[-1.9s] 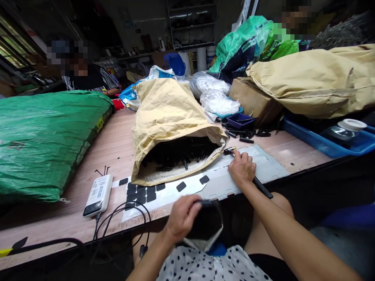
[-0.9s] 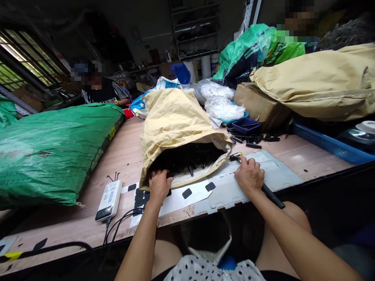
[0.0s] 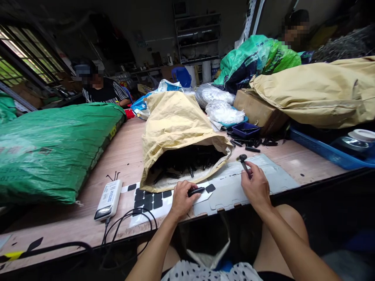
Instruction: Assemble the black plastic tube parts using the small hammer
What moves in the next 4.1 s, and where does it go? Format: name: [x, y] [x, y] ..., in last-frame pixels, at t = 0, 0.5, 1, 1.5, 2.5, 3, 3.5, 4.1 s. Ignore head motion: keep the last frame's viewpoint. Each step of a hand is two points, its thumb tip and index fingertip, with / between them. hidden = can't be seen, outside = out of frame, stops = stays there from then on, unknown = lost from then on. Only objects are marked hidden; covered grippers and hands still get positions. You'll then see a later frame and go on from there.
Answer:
small hammer: [255, 184] [218, 207] [222, 206] [222, 206] [251, 183] stops
left hand: [198, 193]/[198, 189] [198, 193]/[198, 190] [198, 193]/[198, 189] [198, 193]/[198, 189] [198, 193]/[200, 193] [217, 246]/[213, 234] [160, 177]/[160, 175] [196, 192]/[195, 188]
right hand: [244, 171]/[243, 163] [210, 193]/[202, 183] [213, 192]/[206, 182] [213, 195]/[205, 185] [237, 169]/[234, 162] stops

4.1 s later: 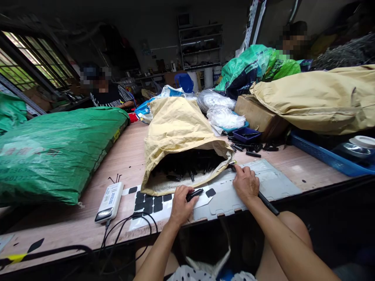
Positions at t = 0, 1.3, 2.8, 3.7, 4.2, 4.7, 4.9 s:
small hammer: [253, 188] [241, 201] [252, 188] [252, 188] [252, 188] [256, 191] [257, 192]
left hand: [196, 197]/[196, 193] [195, 196]/[196, 194] [194, 194]/[196, 192] [195, 196]/[197, 193] [194, 198]/[198, 194] [213, 244]/[210, 242] [215, 239]/[213, 235]
right hand: [239, 174]/[236, 167] [231, 188]/[226, 177] [199, 197]/[204, 199] [199, 193]/[204, 198] [202, 192]/[205, 194] [238, 174]/[241, 171] [238, 175]/[242, 172]

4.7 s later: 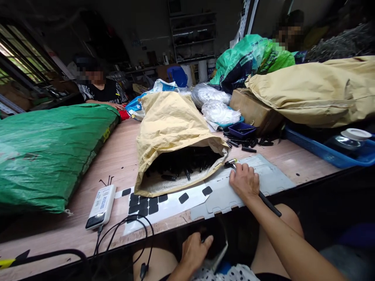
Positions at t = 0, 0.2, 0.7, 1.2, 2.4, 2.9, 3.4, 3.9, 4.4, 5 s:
small hammer: [253, 187] [253, 188] [253, 188] [258, 188] [234, 205] [250, 184] [246, 184] stops
black plastic tube: [169, 177] [169, 177] [174, 183] [198, 192] [196, 192] [196, 191] [197, 190] [223, 237] hidden hidden
left hand: [211, 241]/[208, 239] [212, 237]/[210, 232] [176, 187]/[176, 184] [197, 196]/[197, 193] [195, 197]/[196, 193] [193, 195]/[196, 192] [193, 191]/[196, 192] [212, 231]/[216, 231] [207, 217]/[207, 223] [182, 186]/[180, 183]
right hand: [234, 171]/[237, 167] [235, 171]/[238, 168] [234, 171]/[237, 167] [243, 174]/[245, 174] [222, 192]/[215, 181] [238, 171]/[235, 165] [234, 170]/[232, 163] stops

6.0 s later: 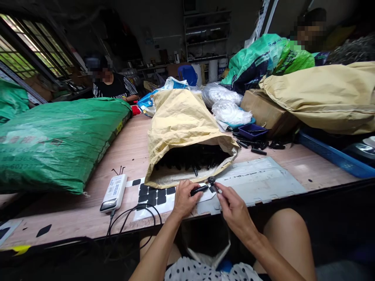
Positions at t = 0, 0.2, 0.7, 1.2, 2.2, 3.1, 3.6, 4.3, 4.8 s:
small hammer: [231, 207] [227, 207] [230, 209] [259, 190] [254, 185] [252, 184] [259, 186] [224, 215] [242, 202]
black plastic tube: [199, 190] [199, 189] [199, 189] [200, 188] [219, 243] hidden hidden hidden hidden
black plastic tube: [195, 171] [195, 171] [195, 171] [195, 171] [195, 171] [193, 176] [199, 190] stops
left hand: [201, 192]/[201, 187] [201, 192]/[202, 186] [201, 192]/[202, 187] [199, 186]/[201, 189] [217, 241]/[218, 244] [195, 179]/[192, 180] [201, 192]/[199, 188] stops
right hand: [222, 194]/[216, 183] [215, 198]/[208, 186] [219, 196]/[212, 183] [248, 177]/[245, 168] [242, 170]/[240, 163] [242, 170]/[240, 163] [248, 172]/[246, 165] [214, 200]/[206, 188] [230, 189]/[225, 177]

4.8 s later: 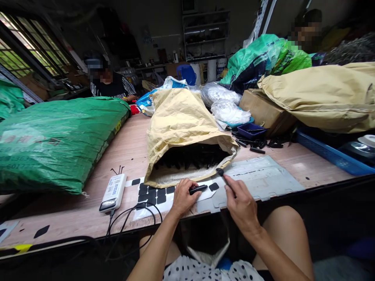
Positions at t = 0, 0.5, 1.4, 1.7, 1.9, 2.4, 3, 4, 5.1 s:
small hammer: [241, 201] [254, 185] [250, 182] [250, 182] [250, 182] [250, 182] [251, 182] [224, 212] [257, 182]
black plastic tube: [198, 189] [197, 189] [212, 237] hidden hidden hidden hidden hidden hidden
black plastic tube: hidden hidden hidden hidden hidden [189, 164] [201, 188] [198, 189] [202, 188]
left hand: [198, 191]/[198, 188] [197, 191]/[197, 187] [216, 243]/[213, 241] [224, 226]/[221, 226] [199, 163]/[195, 168] [192, 167]/[189, 166] [201, 192]/[201, 188] [202, 191]/[201, 188] [195, 196]/[201, 186]
right hand: [230, 187]/[225, 176] [242, 170]/[239, 164] [237, 168]/[237, 163] [236, 168]/[237, 164] [236, 168]/[236, 163] [236, 168]/[236, 163] [239, 168]/[237, 163] [214, 197]/[206, 186] [248, 172]/[247, 164]

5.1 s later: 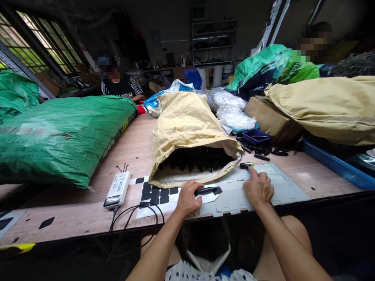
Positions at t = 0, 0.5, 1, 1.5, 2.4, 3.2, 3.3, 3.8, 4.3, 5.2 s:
black plastic tube: [205, 190] [206, 190] [204, 192] [202, 192] [204, 194] [209, 199] [210, 201] [209, 207] [210, 212] [213, 220]
left hand: [198, 198]/[205, 189] [203, 193]/[204, 190] [202, 193]/[204, 192] [201, 193]/[203, 194] [210, 197]/[206, 194] [203, 204]/[208, 206] [203, 205]/[208, 206] [201, 211]/[207, 209] [205, 216]/[209, 215] [206, 224]/[213, 226]
right hand: [252, 178]/[251, 170] [251, 178]/[251, 169] [208, 195]/[207, 192] [207, 194]/[205, 195] [209, 197]/[208, 195] [211, 202]/[213, 205] [211, 205]/[213, 206] [211, 215]/[215, 214] [212, 217]/[214, 216] [211, 227]/[219, 228]

